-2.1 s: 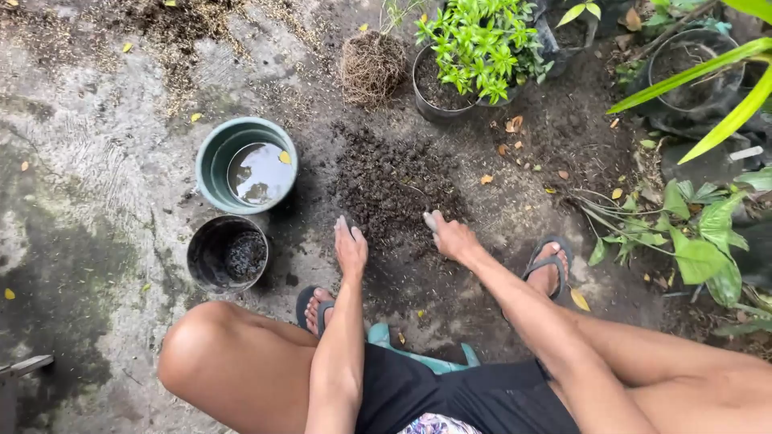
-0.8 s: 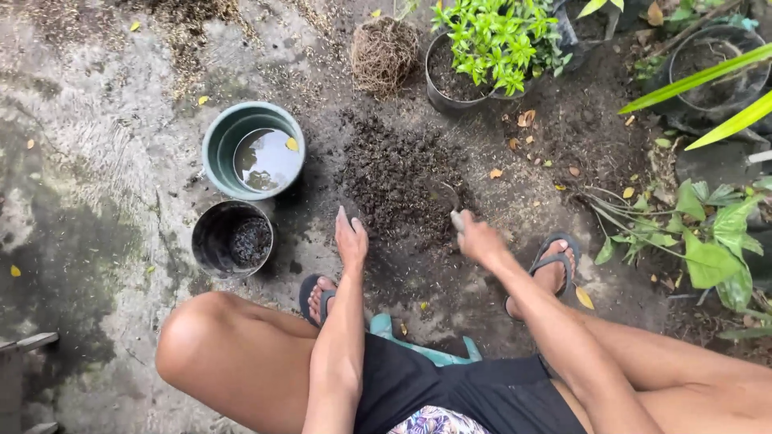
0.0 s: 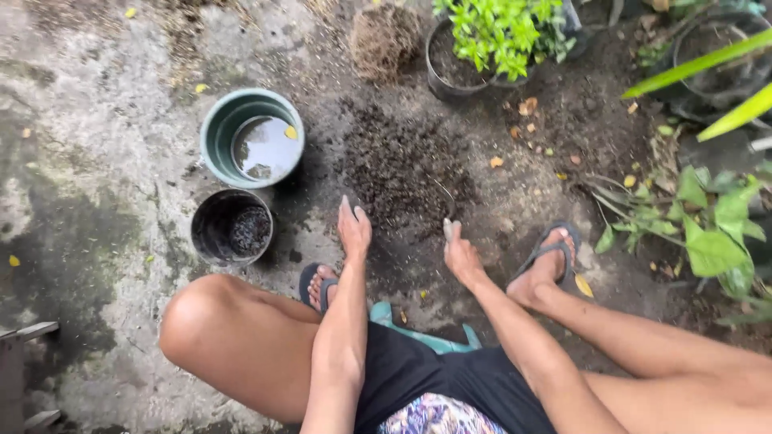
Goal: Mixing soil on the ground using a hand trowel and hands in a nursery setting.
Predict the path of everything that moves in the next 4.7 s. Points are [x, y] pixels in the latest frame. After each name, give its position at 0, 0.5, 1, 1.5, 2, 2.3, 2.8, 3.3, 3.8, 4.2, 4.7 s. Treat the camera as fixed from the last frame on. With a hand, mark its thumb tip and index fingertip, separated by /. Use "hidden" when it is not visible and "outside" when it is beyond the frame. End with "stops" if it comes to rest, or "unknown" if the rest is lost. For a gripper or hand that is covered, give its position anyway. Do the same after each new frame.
metal hand trowel: [448, 210] [442, 211] [425, 200] [420, 196] [423, 204] [407, 208] [410, 209] [407, 198] [408, 202] [407, 202] [393, 166]
right hand: [443, 249]/[452, 226] [438, 260]/[447, 238] [443, 237]/[438, 213] [433, 237]/[434, 212] [439, 246]/[438, 223] [427, 241]/[423, 222] [430, 243]/[428, 223] [423, 235]/[421, 211] [423, 241]/[422, 219] [421, 240]/[421, 218] [405, 204]/[411, 184]

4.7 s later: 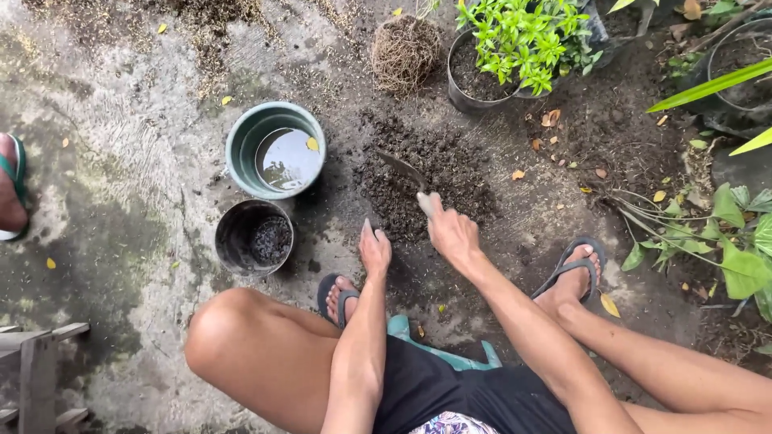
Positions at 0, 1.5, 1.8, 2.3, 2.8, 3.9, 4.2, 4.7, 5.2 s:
metal hand trowel: [415, 182] [432, 191] [415, 198] [407, 197] [445, 206] [445, 215] [420, 215] [424, 210] [445, 230]
right hand: [427, 221]/[433, 200] [450, 231]/[448, 208] [436, 233]/[434, 213] [430, 227]/[426, 209] [471, 235]/[468, 218] [471, 247]/[469, 229] [446, 241]/[444, 224] [448, 237]/[446, 221] [470, 258]/[476, 246]

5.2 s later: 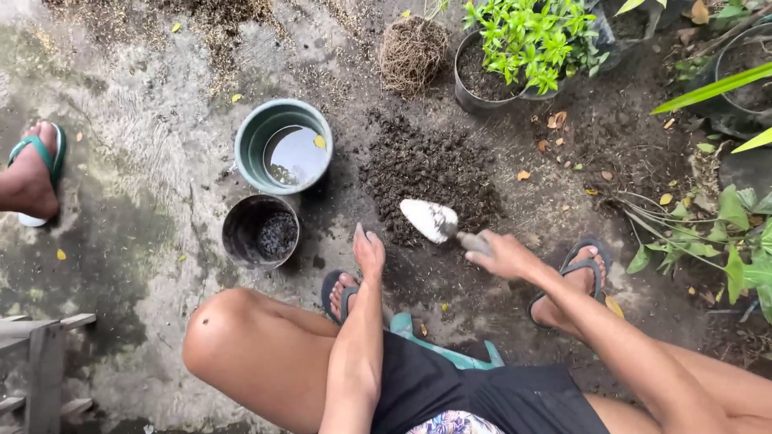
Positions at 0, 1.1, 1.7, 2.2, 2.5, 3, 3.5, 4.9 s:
metal hand trowel: [448, 229] [426, 207] [456, 194] [429, 217] [450, 208] [431, 217] [418, 219] [399, 246]
right hand: [472, 257]/[478, 246] [445, 225]/[443, 240] [470, 215]/[464, 229] [437, 240]/[445, 245] [467, 217]/[470, 240] [443, 236]/[452, 239] [423, 236]/[434, 240] [414, 266]/[425, 270]

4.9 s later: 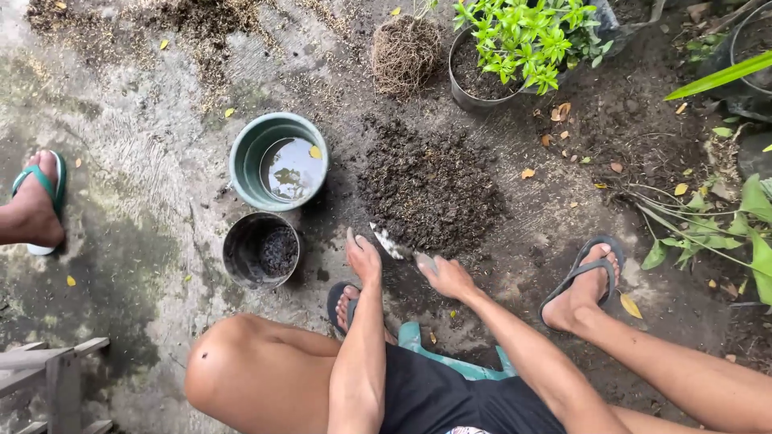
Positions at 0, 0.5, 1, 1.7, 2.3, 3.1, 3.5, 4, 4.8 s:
metal hand trowel: [404, 251] [422, 229] [454, 216] [431, 225] [460, 207] [462, 206] [457, 227] [445, 215] [450, 220]
left hand: [356, 237]/[350, 228] [356, 237]/[349, 229] [363, 236]/[356, 227] [373, 236]/[366, 226] stops
right hand: [420, 271]/[432, 274] [434, 240]/[430, 261] [478, 226]/[474, 248] [439, 257]/[451, 261] [480, 224]/[484, 244] [468, 227]/[475, 239] [470, 231]/[483, 247] [453, 229]/[462, 246] [465, 234]/[470, 257]

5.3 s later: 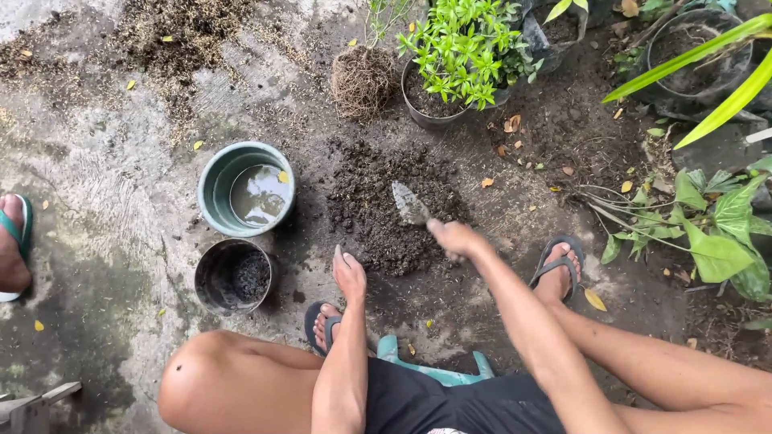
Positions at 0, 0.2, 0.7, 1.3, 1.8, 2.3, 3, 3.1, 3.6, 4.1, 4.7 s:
metal hand trowel: [420, 213] [421, 228] [417, 221] [425, 211] [459, 194] [440, 171] [445, 202] [451, 200] [397, 217] [395, 227] [425, 237]
right hand: [431, 225]/[440, 247] [436, 237]/[446, 261] [430, 232]/[439, 258] [433, 220]/[439, 246] [480, 209]/[489, 215] [446, 195]/[455, 193] [464, 232]/[470, 218] [481, 219]/[478, 229] [403, 235]/[418, 242] [404, 248]/[422, 249] [428, 243]/[452, 245]

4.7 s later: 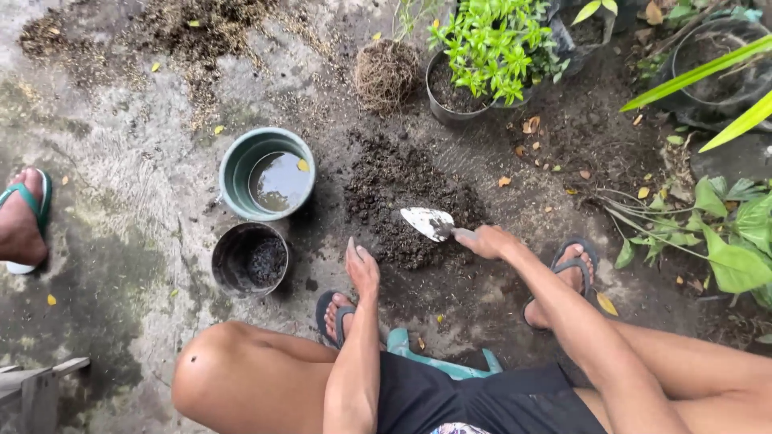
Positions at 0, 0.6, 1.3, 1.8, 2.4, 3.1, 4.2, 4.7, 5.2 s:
metal hand trowel: [444, 229] [438, 217] [486, 203] [488, 214] [470, 213] [433, 202] [423, 198] [417, 229] [425, 216]
right hand: [448, 234]/[470, 238] [450, 228]/[458, 250] [491, 229]/[502, 232] [479, 239]/[482, 252] [466, 238]/[473, 241] [446, 247]/[447, 221] [417, 223]/[436, 222] [427, 251]/[439, 252] [432, 247]/[444, 245]

